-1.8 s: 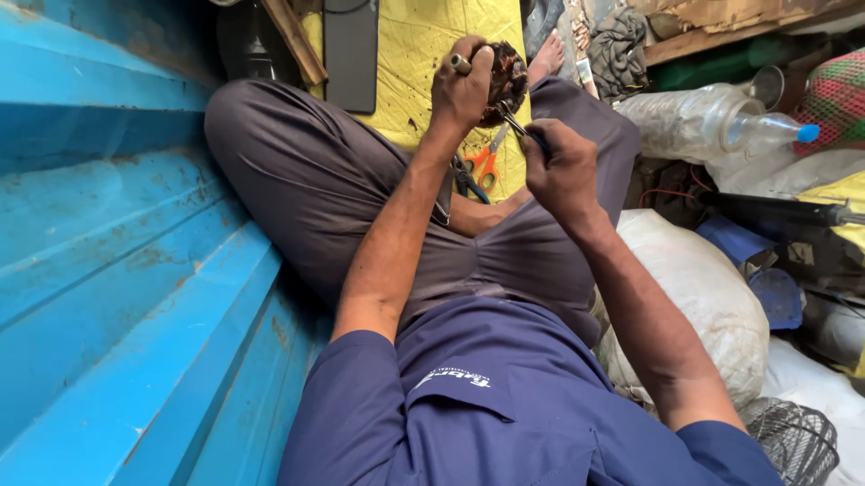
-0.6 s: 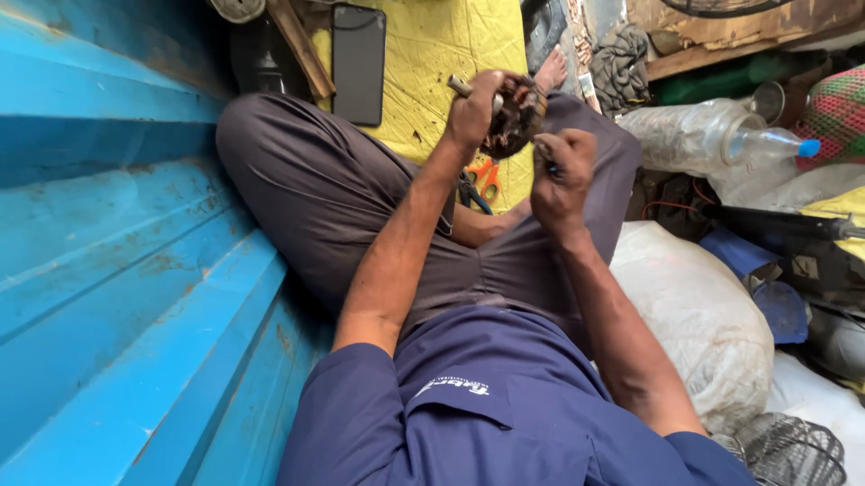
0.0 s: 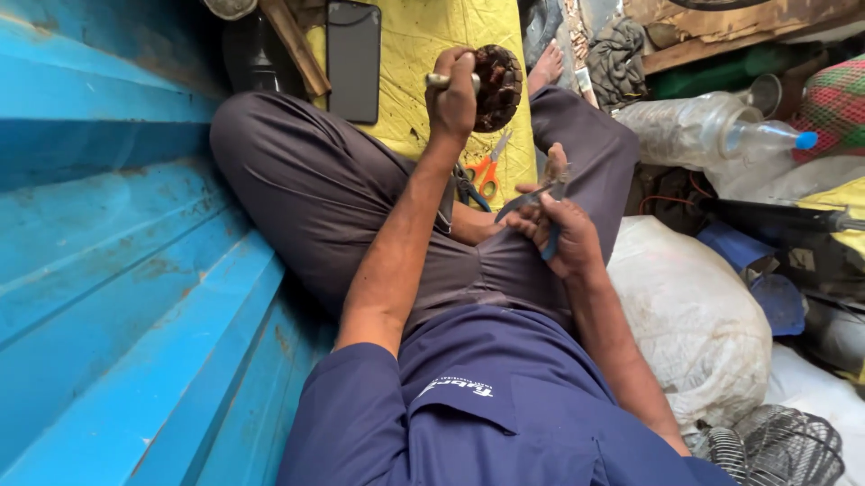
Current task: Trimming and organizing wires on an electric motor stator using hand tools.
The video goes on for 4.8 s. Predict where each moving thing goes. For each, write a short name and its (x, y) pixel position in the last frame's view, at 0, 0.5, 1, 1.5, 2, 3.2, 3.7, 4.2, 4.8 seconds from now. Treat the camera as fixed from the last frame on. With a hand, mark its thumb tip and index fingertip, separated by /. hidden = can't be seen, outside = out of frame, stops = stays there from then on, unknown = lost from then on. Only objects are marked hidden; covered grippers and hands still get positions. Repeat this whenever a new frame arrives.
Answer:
round motor stator with copper windings and shaft: (485, 86) (474, 89) (485, 96) (490, 100) (490, 104) (480, 101) stops
blue-handled cutting pliers: (542, 209) (555, 183) (510, 162) (516, 158) (500, 163) (498, 160) (493, 164) (507, 156) (510, 162)
left hand: (465, 56)/(474, 54) (478, 61)/(465, 48) (500, 70)/(480, 58) (506, 78)/(487, 53) (499, 89)/(493, 58) (484, 83)/(475, 80) (491, 86)/(479, 77) (496, 77)/(490, 62) (490, 74)/(483, 55)
right hand: (548, 198)/(523, 188) (553, 212)/(533, 199) (504, 167)/(494, 176) (500, 169)/(508, 173) (478, 177)/(488, 166) (475, 164)/(490, 165) (488, 178)/(491, 171) (495, 169)/(500, 171) (503, 166)/(513, 159)

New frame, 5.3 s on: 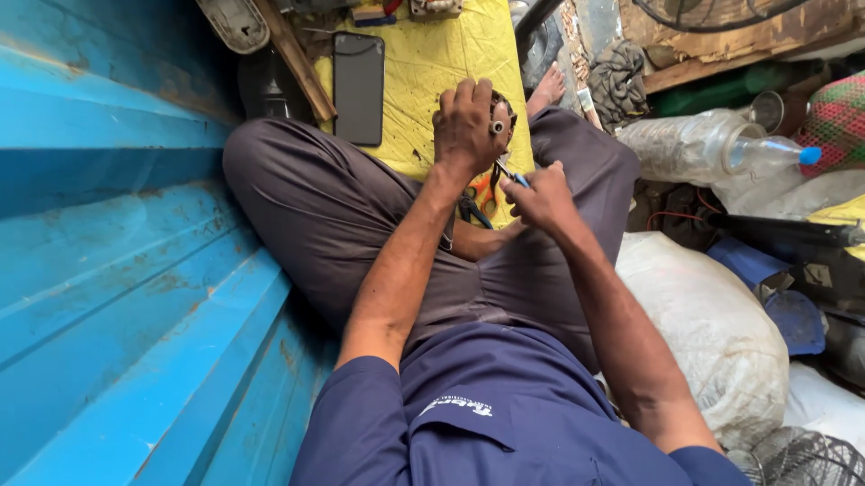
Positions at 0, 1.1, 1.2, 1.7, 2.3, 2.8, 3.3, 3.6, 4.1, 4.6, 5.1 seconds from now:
blue-handled cutting pliers: (507, 177) (554, 182) (522, 176) (520, 176) (521, 179) (519, 178) (519, 179) (519, 175) (504, 178) stops
left hand: (503, 108)/(489, 90) (472, 76)/(466, 72) (478, 81)/(467, 73) (501, 96)/(485, 84) (491, 89)/(477, 78) (509, 107)/(489, 91) (508, 101)/(490, 97) (505, 105)/(490, 100) (495, 108)/(490, 78) (495, 108)/(492, 80) (477, 103)/(474, 85)
right hand: (503, 183)/(516, 198) (552, 192)/(532, 189) (523, 193)/(508, 189) (521, 195)/(523, 204) (523, 195)/(527, 211) (515, 184)/(519, 207) (519, 181)/(515, 197) (508, 174)/(509, 191) (491, 179)/(504, 184) (498, 190)/(496, 187) (486, 183)/(501, 178)

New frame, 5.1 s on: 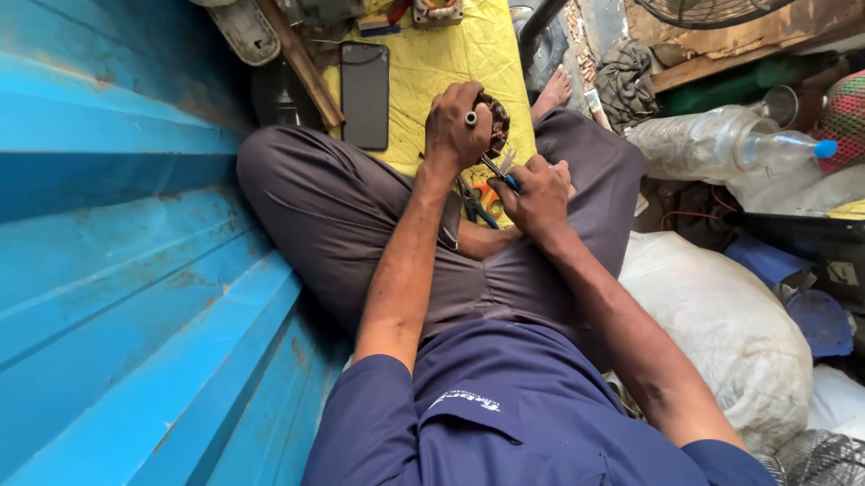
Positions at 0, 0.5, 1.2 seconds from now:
blue-handled cutting pliers: (503, 177) (521, 176) (618, 169)
left hand: (480, 105)/(477, 87) (469, 90)/(467, 78) (472, 85)/(468, 70)
right hand: (491, 183)/(506, 178) (516, 181)/(519, 192) (629, 211)/(622, 206)

